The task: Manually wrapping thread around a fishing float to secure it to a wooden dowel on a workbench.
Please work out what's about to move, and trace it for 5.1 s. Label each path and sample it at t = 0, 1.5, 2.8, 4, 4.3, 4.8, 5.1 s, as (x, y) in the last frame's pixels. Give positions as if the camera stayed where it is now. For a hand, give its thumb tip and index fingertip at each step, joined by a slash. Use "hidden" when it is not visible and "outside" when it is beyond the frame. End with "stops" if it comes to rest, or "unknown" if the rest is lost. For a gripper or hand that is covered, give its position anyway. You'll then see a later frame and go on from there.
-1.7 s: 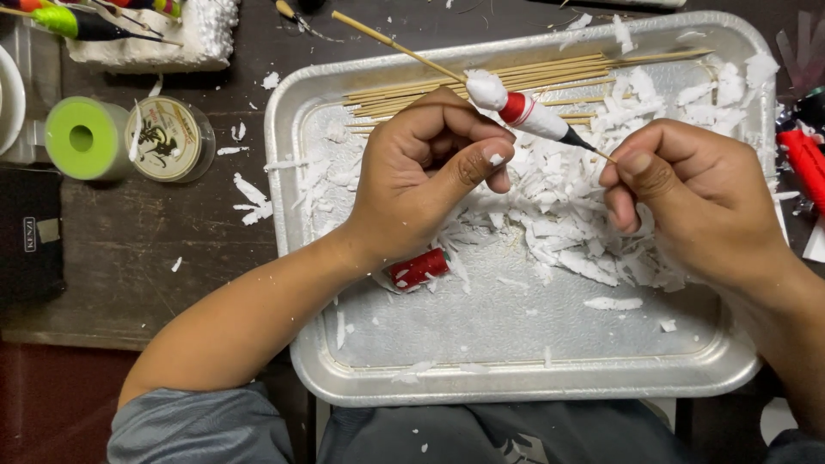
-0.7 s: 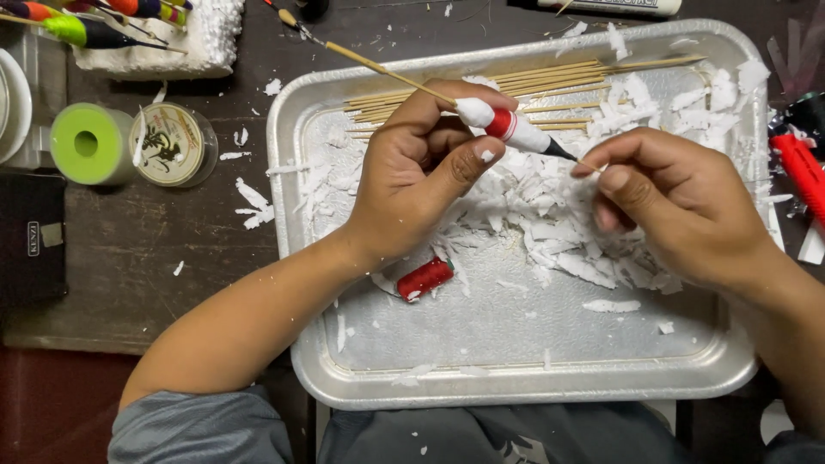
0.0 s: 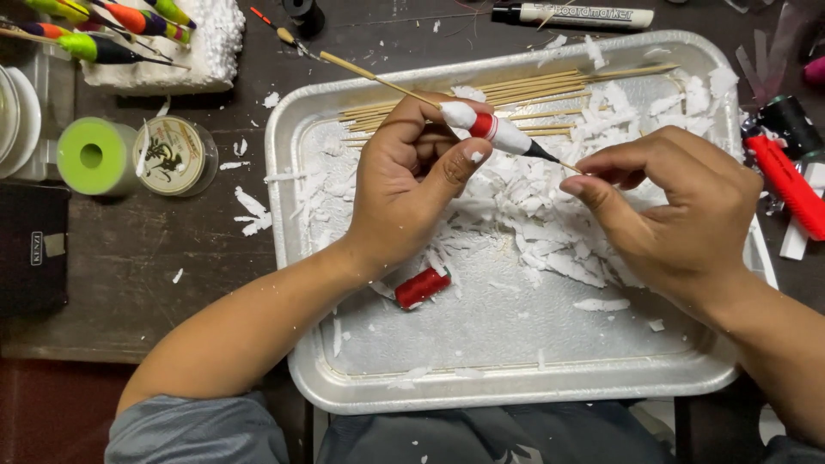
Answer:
white foam fishing float with red band on a wooden dowel: (486, 126) (512, 113) (513, 117) (511, 117) (503, 122) (506, 126) (506, 129)
red thread spool: (423, 287) (477, 328) (469, 317) (489, 302) (488, 301) (483, 290) (485, 291)
left hand: (483, 149)/(476, 124) (493, 158)/(492, 154) (491, 151)/(492, 151) stops
right hand: (564, 173)/(586, 172) (578, 168)/(590, 165) (579, 168)/(586, 167) (580, 171)/(578, 176) (581, 175)/(571, 180) (583, 184)/(566, 198) (584, 190)/(565, 205)

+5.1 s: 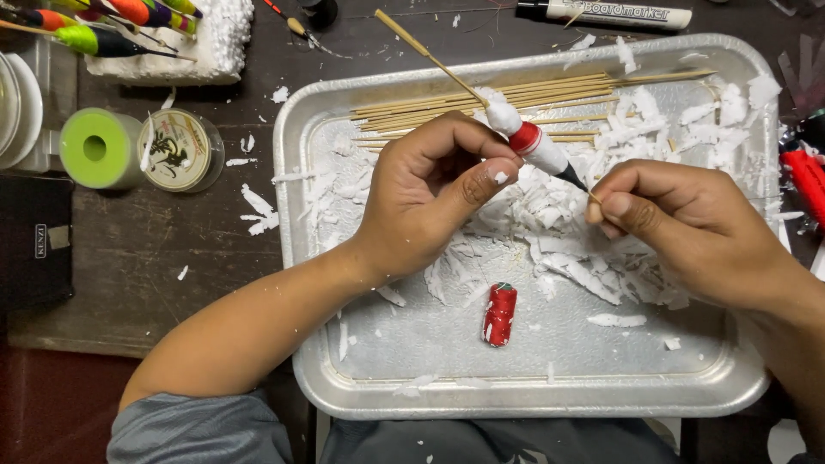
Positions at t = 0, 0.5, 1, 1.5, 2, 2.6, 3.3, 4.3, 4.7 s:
white foam fishing float with red band on a wooden dowel: (526, 139) (527, 152) (519, 149) (525, 132) (536, 116) (544, 114) (543, 114) (538, 118) (526, 129)
red thread spool: (499, 316) (530, 315) (525, 310) (524, 307) (518, 299) (510, 288) (515, 292) (515, 302) (515, 301)
left hand: (508, 171)/(508, 164) (507, 172)/(501, 163) (508, 168)/(511, 142) (507, 164)/(496, 135) (506, 165)/(509, 161) (508, 169)/(510, 164) (509, 174)/(513, 173) (504, 165)/(507, 160) (500, 164)/(503, 159)
right hand: (605, 204)/(584, 219) (607, 215)/(593, 242) (596, 211)/(581, 204) (598, 189)/(608, 186) (608, 172)/(615, 175) (608, 176)/(613, 177) (612, 169)/(615, 173) (610, 184)/(602, 193) (614, 187)/(598, 199)

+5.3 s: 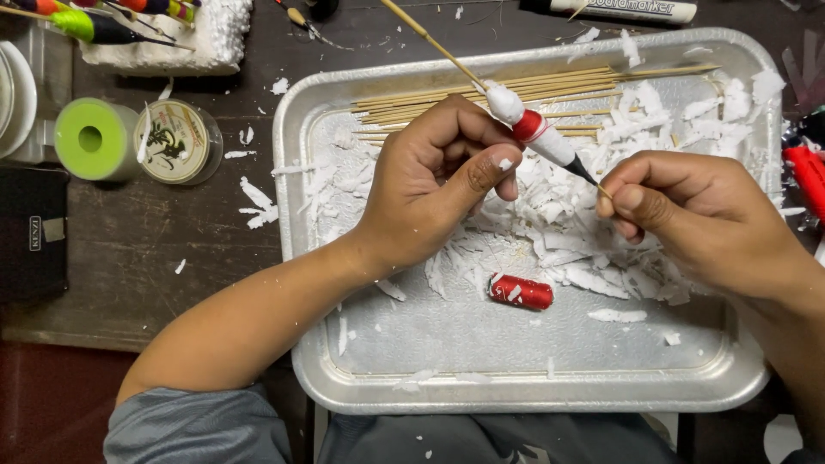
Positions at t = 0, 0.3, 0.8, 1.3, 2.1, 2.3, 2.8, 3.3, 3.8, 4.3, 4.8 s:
red thread spool: (521, 293) (521, 293) (518, 293) (521, 293) (479, 359) (482, 354) (480, 352) (485, 348) stops
left hand: (512, 156)/(505, 158) (514, 156)/(509, 151) (515, 158)/(515, 134) (516, 162)/(511, 142) (518, 170)/(516, 165) (520, 171)/(518, 166) (525, 173)/(519, 176) (526, 174)/(523, 175) (527, 176)/(524, 176) (526, 177)/(522, 174) (532, 179)/(528, 183)
right hand: (615, 195)/(601, 209) (618, 193)/(604, 210) (615, 187)/(589, 189) (630, 155)/(644, 162) (634, 154)/(643, 159) (637, 156)/(644, 163) (647, 158)/(643, 165) (652, 155)/(639, 171) (655, 156)/(637, 183) (659, 154)/(641, 193) (654, 150)/(636, 203)

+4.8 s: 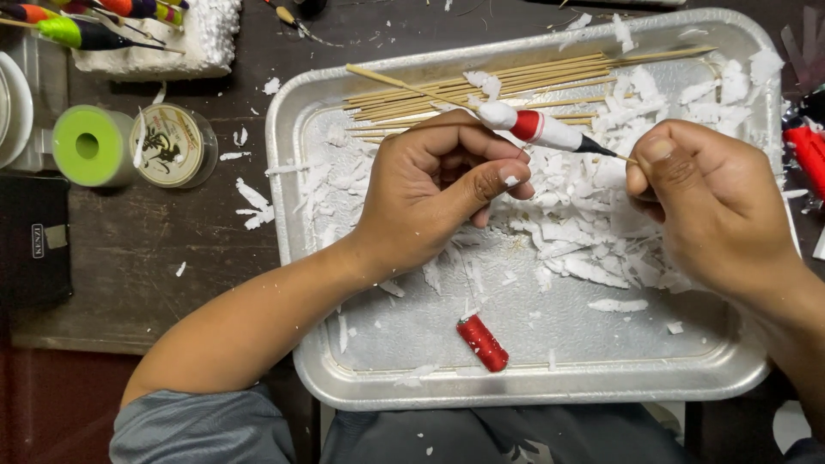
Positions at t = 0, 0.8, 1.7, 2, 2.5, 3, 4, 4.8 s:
white foam fishing float with red band on a wooden dowel: (527, 125) (528, 127) (511, 129) (499, 118) (519, 110) (519, 109) (530, 94) (523, 98)
red thread spool: (482, 343) (430, 360) (433, 354) (433, 350) (433, 350) (432, 346) (434, 317) (435, 310)
left hand: (521, 170)/(519, 175) (515, 172)/(518, 169) (510, 154)/(511, 119) (503, 144)/(499, 110) (507, 153)/(504, 135) (512, 162)/(511, 155) (515, 163)/(513, 159) (518, 174)/(514, 170)
right hand: (648, 137)/(632, 191) (641, 137)/(637, 199) (641, 158)/(598, 162) (598, 168)/(632, 141) (609, 145)/(631, 149) (610, 146)/(626, 151) (627, 140)/(630, 153) (627, 133)/(632, 149)

